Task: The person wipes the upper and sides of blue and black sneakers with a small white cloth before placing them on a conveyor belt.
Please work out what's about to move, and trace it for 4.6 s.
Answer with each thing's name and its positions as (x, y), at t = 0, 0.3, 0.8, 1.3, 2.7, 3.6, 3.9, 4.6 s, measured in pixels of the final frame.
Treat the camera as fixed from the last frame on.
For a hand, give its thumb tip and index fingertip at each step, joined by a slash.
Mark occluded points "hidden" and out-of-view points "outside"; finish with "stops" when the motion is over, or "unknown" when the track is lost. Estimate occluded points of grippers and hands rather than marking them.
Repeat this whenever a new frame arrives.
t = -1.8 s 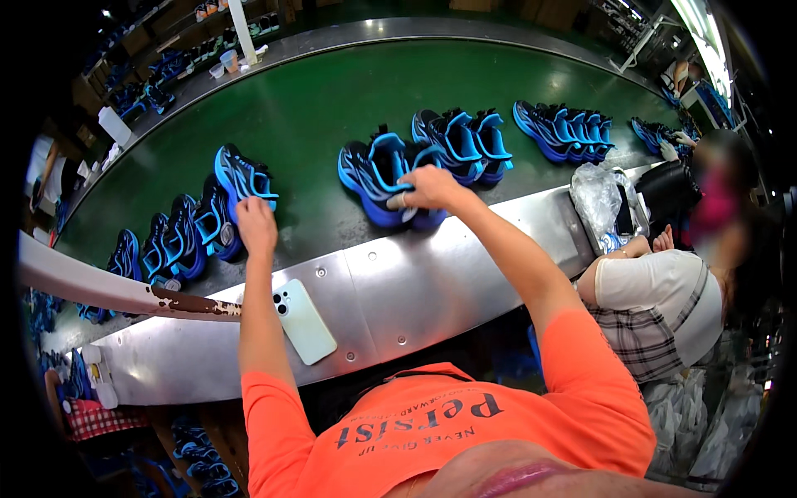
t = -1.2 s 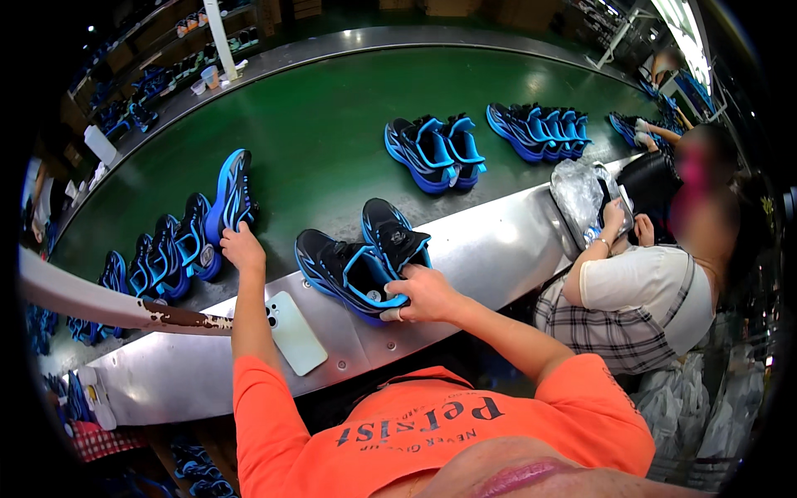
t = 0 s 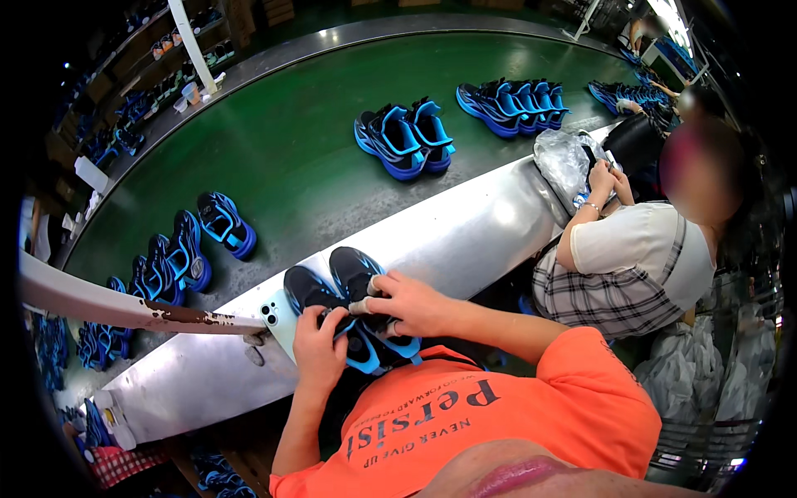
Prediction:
blue and black dial sneaker: (324, 314) (323, 322) (331, 315) (346, 310) (342, 318) (347, 317) (350, 317) (353, 326)
blue and black dial sneaker: (371, 301) (371, 303) (383, 305) (394, 297) (383, 305) (394, 308) (398, 308) (413, 318)
left hand: (339, 334)/(342, 313) (342, 350)/(352, 322) (346, 350)/(351, 320) (359, 354)/(372, 330) (345, 353)/(358, 344) (369, 352)/(377, 337) (368, 359)/(381, 337) (386, 360)/(382, 328)
right hand: (386, 332)/(360, 308) (395, 329)/(354, 312) (388, 323)/(362, 298) (388, 310)/(370, 287) (394, 316)/(382, 299) (437, 326)/(402, 299) (417, 335)/(390, 313) (436, 361)/(405, 333)

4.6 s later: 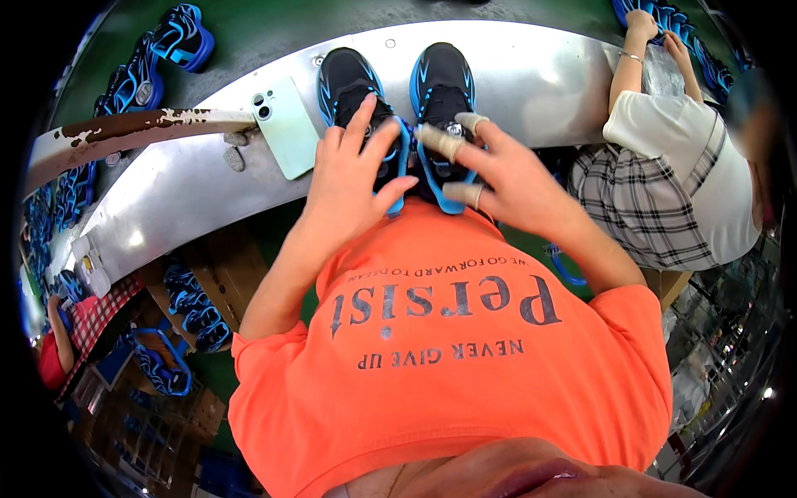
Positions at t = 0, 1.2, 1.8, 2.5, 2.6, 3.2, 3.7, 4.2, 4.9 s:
blue and black dial sneaker: (359, 118) (361, 121) (360, 123) (356, 115) (356, 116) (347, 109) (345, 111) (323, 103) (323, 103)
blue and black dial sneaker: (445, 120) (447, 122) (448, 120) (441, 106) (438, 106) (421, 93) (420, 94) (417, 99) (432, 82)
left hand: (389, 169)/(395, 127) (373, 160)/(390, 126) (384, 136)/(379, 126) (376, 125)/(378, 115) (374, 124)/(377, 114) (367, 115)/(362, 95) (350, 106)/(344, 89) (427, 131)/(437, 135) (435, 127)/(444, 127)
right hand: (454, 185)/(429, 136) (459, 158)/(434, 132) (450, 147)/(450, 128) (462, 149)/(434, 111) (454, 146)/(425, 108) (429, 114)/(414, 97) (427, 116)/(419, 95) (427, 118)/(414, 97) (439, 114)/(427, 92)

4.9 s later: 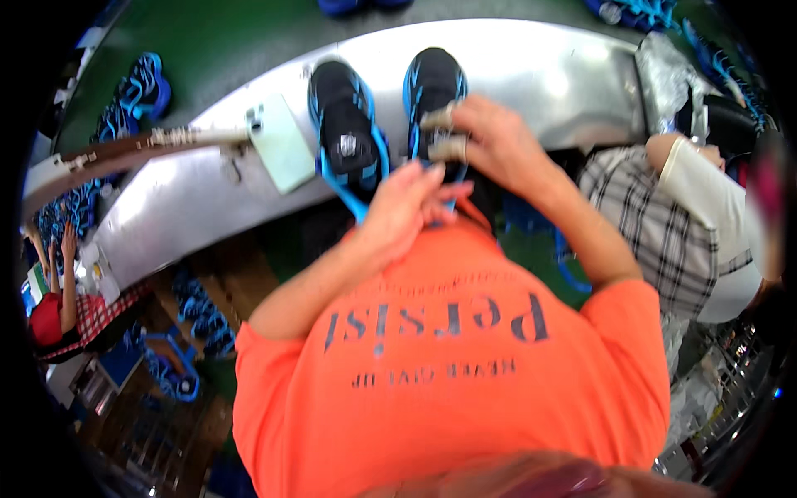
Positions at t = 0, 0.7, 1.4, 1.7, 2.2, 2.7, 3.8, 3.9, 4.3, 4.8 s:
blue and black dial sneaker: (346, 131) (346, 131) (346, 131) (346, 131) (346, 131) (308, 135) (330, 141) stops
blue and black dial sneaker: (437, 120) (394, 110) (415, 111) (413, 112) (395, 113) (387, 127) stops
left hand: (440, 169)/(451, 168) (395, 160)/(410, 162) (413, 160)/(429, 162) (412, 163)/(426, 171) (400, 165)/(417, 168) (330, 154)/(322, 127) (326, 164)/(327, 115) (331, 165)/(332, 118) (335, 164)/(338, 125) (342, 164)/(331, 139)
right hand: (446, 154)/(433, 129) (398, 148)/(384, 122) (418, 150)/(406, 118) (424, 146)/(399, 121) (405, 150)/(384, 118) (327, 79)/(320, 47) (306, 94)/(298, 68) stops

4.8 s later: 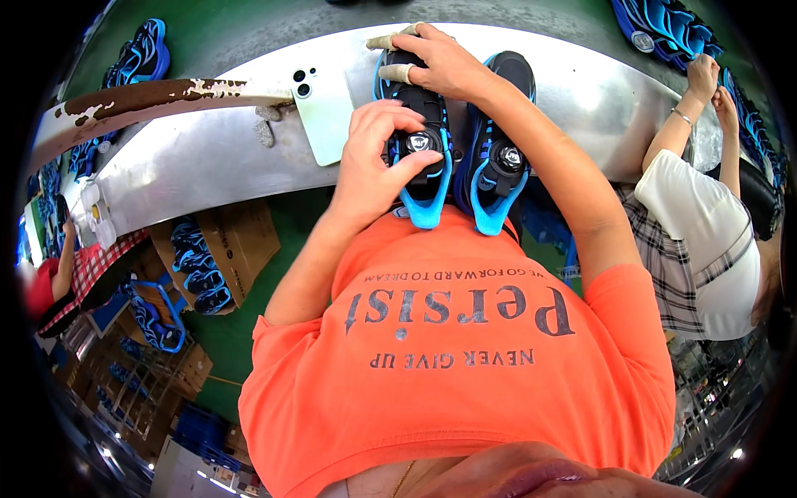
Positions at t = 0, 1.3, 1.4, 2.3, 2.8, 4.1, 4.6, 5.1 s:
blue and black dial sneaker: (415, 127) (418, 135) (364, 13) stops
blue and black dial sneaker: outside outside outside outside outside (382, 114) stops
blue and black dial sneaker: outside outside outside outside outside (448, 114) (456, 126) (460, 131)
left hand: (430, 163)/(423, 135) (421, 161)/(435, 150) (408, 161)/(412, 114) (393, 129)/(400, 114) (356, 125)/(366, 112) (391, 138)/(409, 122) (391, 153)/(410, 121) (407, 141)/(418, 122)
right hand: (390, 68)/(380, 41) (406, 53)/(395, 19) (484, 39)/(478, 9) (306, 12)/outside outside (468, 144)/(459, 109) (468, 162)/(452, 127) (452, 178)/(447, 154)

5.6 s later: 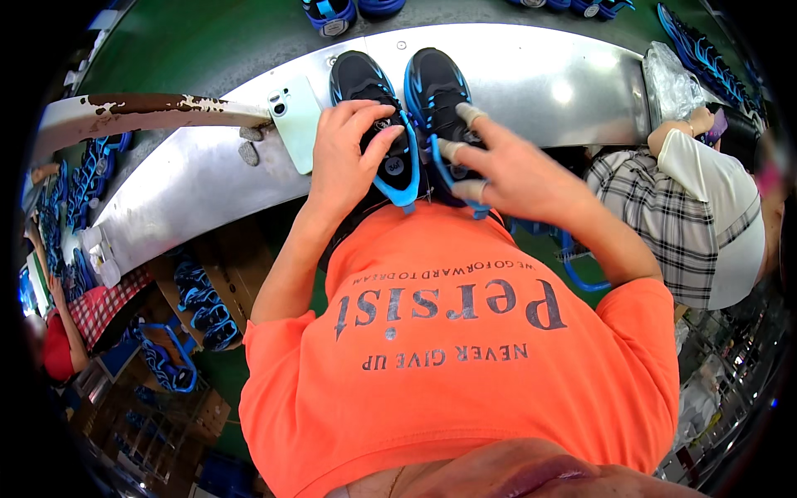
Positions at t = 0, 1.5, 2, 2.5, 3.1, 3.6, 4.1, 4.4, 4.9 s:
left hand: (393, 131)/(391, 116) (392, 138)/(389, 105) (390, 137)/(388, 105) (390, 138)/(389, 104) (389, 141)/(397, 115) (387, 140)/(391, 112) (392, 138)/(384, 101) (394, 144)/(382, 108) (375, 159)/(378, 136)
right hand: (464, 178)/(451, 150) (459, 161)/(443, 136) (461, 169)/(439, 141) (463, 166)/(446, 139) (466, 163)/(451, 134) (460, 170)/(450, 142) (461, 112)/(453, 97) (433, 92)/(434, 87) (351, 72)/(343, 47)

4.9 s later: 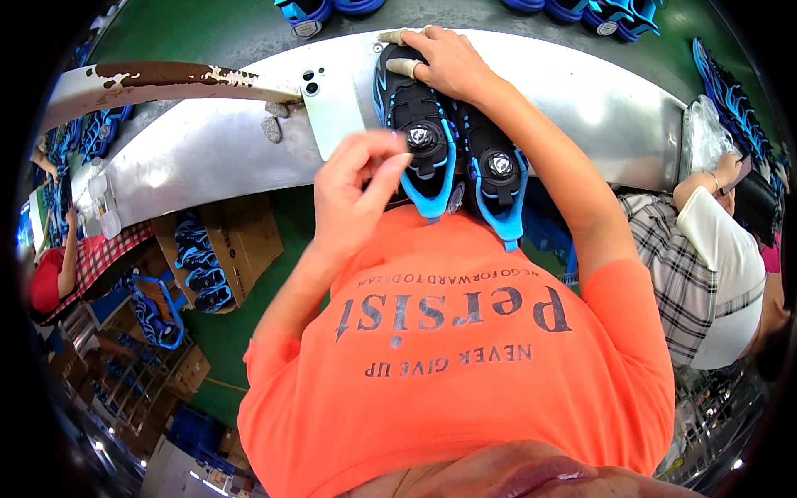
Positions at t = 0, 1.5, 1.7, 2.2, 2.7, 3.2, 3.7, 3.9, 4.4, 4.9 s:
blue and black dial sneaker: (416, 124) (401, 111) (402, 112) (405, 112) (406, 114) (405, 115) (401, 120) (406, 117) (403, 109) (410, 113)
blue and black dial sneaker: (494, 159) (494, 159) (494, 159) (494, 159) (494, 159) (494, 159) (494, 159) (494, 159) (477, 148) (479, 142)
left hand: (405, 164)/(413, 139) (400, 148)/(412, 142) (403, 148)/(417, 137) (400, 154)/(418, 158) (435, 130)/(399, 123) (389, 147)/(404, 179) (388, 155)/(409, 158) (404, 175)/(415, 168) (451, 207)/(446, 183) (465, 214)/(466, 193)
right hand: (393, 63)/(388, 35) (414, 134)/(391, 115) (407, 134)/(397, 110) (421, 118)/(413, 85) (427, 143)/(418, 96) (426, 140)/(406, 113) (432, 153)/(397, 114) (474, 120)/(444, 89) (487, 176)/(478, 145) (502, 138)/(491, 119)

